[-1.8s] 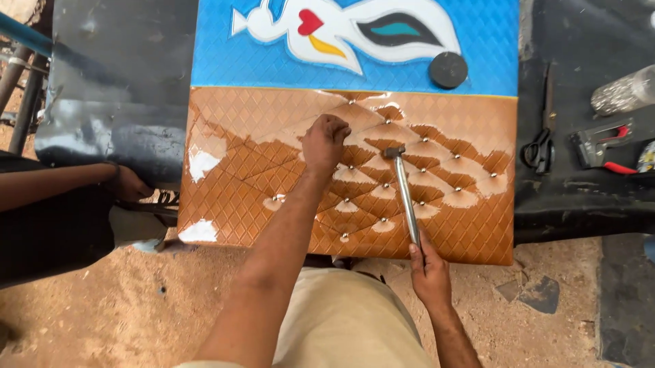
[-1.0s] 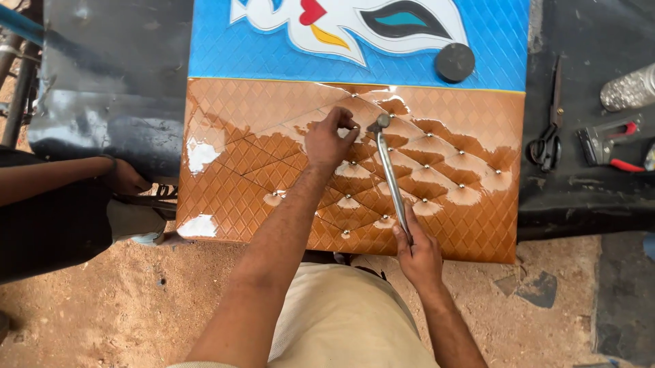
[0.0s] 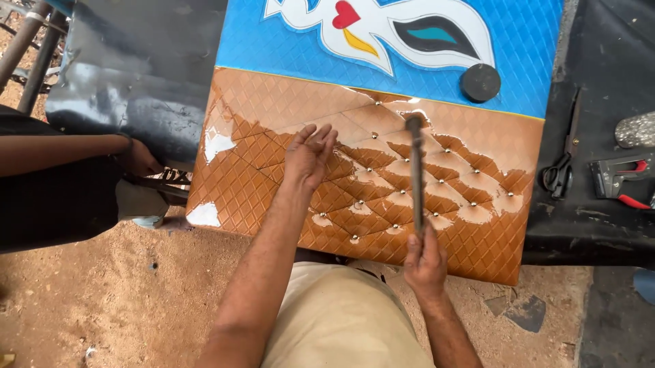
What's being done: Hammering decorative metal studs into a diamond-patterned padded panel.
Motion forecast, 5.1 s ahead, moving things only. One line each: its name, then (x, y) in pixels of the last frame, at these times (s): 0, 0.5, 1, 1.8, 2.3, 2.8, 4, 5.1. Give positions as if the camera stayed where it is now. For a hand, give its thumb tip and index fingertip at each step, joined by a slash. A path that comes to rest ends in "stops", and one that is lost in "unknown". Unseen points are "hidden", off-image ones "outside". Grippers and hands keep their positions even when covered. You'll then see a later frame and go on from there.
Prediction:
steel-handled hammer: (418, 176) (404, 162) (388, 179) (387, 164) (364, 150) (381, 145) (377, 151) (444, 161)
clear jar of metal studs: (637, 131) (637, 131) (637, 131) (637, 131) (637, 131) (637, 131) (637, 131) outside
silver stud: hidden hidden hidden hidden (342, 113) (364, 117) stops
left hand: (319, 140)/(315, 128) (314, 132)/(318, 131) (327, 122)/(328, 117) (340, 111)/(338, 107) (339, 115)/(322, 99) (346, 128)/(326, 98) (353, 134)/(336, 105) (558, 141)/(556, 142)
right hand: (406, 232)/(414, 212) (402, 222)/(401, 223) (402, 221)/(402, 226) (395, 214)/(395, 205) (373, 196)/(379, 171) (388, 198)/(390, 187) (392, 193)/(396, 200) (653, 139)/outside

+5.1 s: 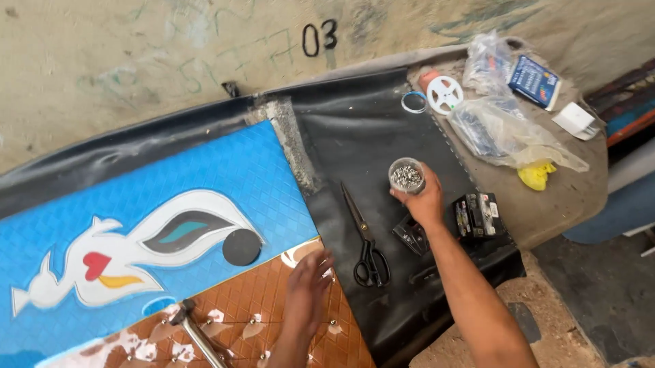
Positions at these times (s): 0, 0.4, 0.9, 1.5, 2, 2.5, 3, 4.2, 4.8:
steel-handled hammer: (200, 337) (200, 337) (200, 337) (200, 337) (200, 337) (218, 353) (228, 346) outside outside
clear jar of metal studs: (406, 177) (369, 213) (362, 222) (408, 174) (341, 233) hidden hidden hidden hidden
handful of metal studs: hidden hidden (353, 234) (340, 267) outside outside hidden hidden outside
left hand: (308, 261)/(319, 251) (340, 215)/(357, 208) (336, 220)/(350, 212) (331, 250)/(340, 249) outside outside outside outside outside
right hand: (392, 192)/(417, 166) (382, 237)/(369, 199) (378, 237)/(366, 200) (403, 177)/(431, 156) outside/(273, 349) outside outside outside outside

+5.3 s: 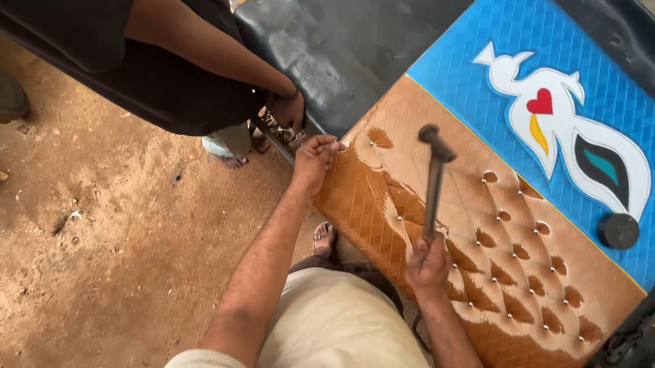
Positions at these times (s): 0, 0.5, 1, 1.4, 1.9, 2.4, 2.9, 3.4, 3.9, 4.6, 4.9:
steel-handled hammer: (433, 189) (408, 187) (473, 250) (478, 238) (430, 203) (442, 202) (453, 197) (427, 194) (415, 197) (474, 251) (475, 243)
left hand: (335, 149)/(336, 142) (341, 144)/(342, 138) (415, 154)/(413, 151) (417, 155)/(417, 154) (418, 162)/(415, 155) (397, 148)/(395, 130) (380, 143)/(384, 138) (387, 152)/(389, 152) (381, 145)/(385, 144) (457, 158)/(451, 155) (458, 157)/(453, 157)
right hand: (415, 242)/(418, 239) (416, 240)/(417, 245) (458, 299)/(445, 306) (465, 293)/(454, 290) (428, 255)/(444, 231) (434, 256)/(429, 247) (440, 252)/(437, 257) (433, 244)/(436, 254) (425, 245)/(427, 249) (461, 299)/(449, 313) (470, 295)/(450, 297)

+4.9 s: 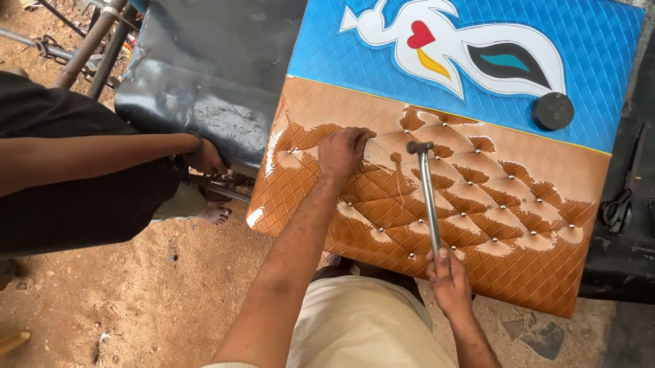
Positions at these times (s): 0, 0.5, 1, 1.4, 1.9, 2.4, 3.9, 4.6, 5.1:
steel-handled hammer: (429, 199) (403, 174) (413, 165) (395, 178) (418, 166) (400, 173) (452, 228) (413, 203) (426, 194)
handful of metal studs: hidden hidden hidden (325, 157) (323, 166) hidden hidden hidden (353, 158)
left hand: (369, 134)/(367, 134) (371, 141)/(367, 137) (373, 147)/(360, 125) (326, 147)/(326, 137) (323, 145)/(335, 152) (327, 157)/(330, 151) (393, 157)/(394, 156) (391, 163)/(385, 150) (354, 149)/(357, 142)
right hand: (442, 252)/(428, 261) (409, 224)/(421, 199) (421, 222)/(424, 200) (413, 227)/(416, 225) (418, 226)/(418, 229) (415, 221)/(418, 230) (455, 289)/(450, 280) (420, 252)/(427, 229) (424, 253)/(418, 259)

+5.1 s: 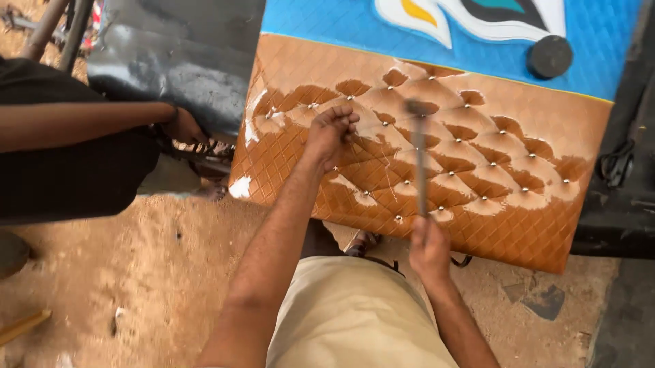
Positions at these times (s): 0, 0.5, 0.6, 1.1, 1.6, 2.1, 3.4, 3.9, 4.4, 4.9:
steel-handled hammer: (421, 164) (428, 168) (425, 175) (431, 165) (416, 192) (410, 198) (401, 184) (378, 167) (397, 179) (391, 191)
handful of metal studs: (346, 132) (338, 149) (339, 151) hidden hidden hidden (313, 152) hidden hidden hidden
left hand: (346, 122)/(349, 115) (344, 129)/(352, 127) (343, 132)/(351, 129) (339, 136)/(343, 129) (350, 141)/(347, 139) (347, 138)/(343, 139) (310, 141)/(310, 130) (301, 141)/(307, 134) (302, 154)/(299, 151) (306, 153)/(302, 151)
right hand: (420, 224)/(414, 231) (423, 230)/(418, 234) (424, 232)/(422, 237) (428, 224)/(429, 232) (430, 239)/(428, 257) (429, 250)/(420, 262) (399, 238)/(401, 237) (395, 226)/(403, 231) (406, 238)/(408, 247) (411, 245)/(407, 252)

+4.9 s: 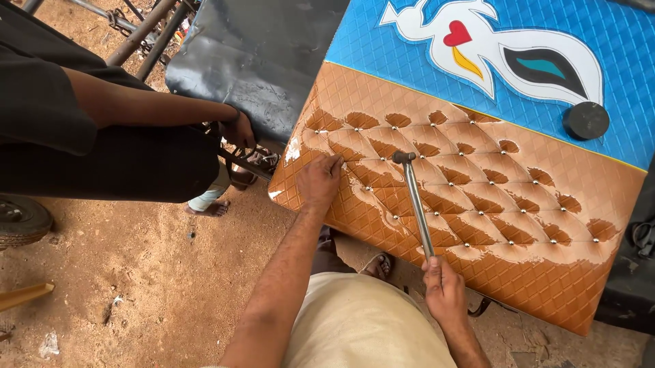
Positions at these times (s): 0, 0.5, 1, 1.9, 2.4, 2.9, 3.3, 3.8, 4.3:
steel-handled hammer: (417, 206) (378, 198) (372, 197) (374, 195) (382, 187) (450, 210) (480, 238) (470, 241) (422, 229)
left hand: (341, 159)/(338, 157) (346, 165)/(339, 160) (348, 169)/(339, 161) (295, 184)/(297, 175) (301, 180)/(306, 181) (344, 166)/(348, 161) (405, 179)/(404, 175) (405, 181)/(403, 176) (410, 188)/(401, 181)
right hand: (431, 261)/(425, 268) (392, 248)/(393, 231) (392, 246)/(392, 229) (403, 233)/(412, 231) (401, 236)/(409, 232) (452, 268)/(441, 275) (471, 292)/(457, 299) (468, 298)/(453, 299) (424, 277)/(425, 266)

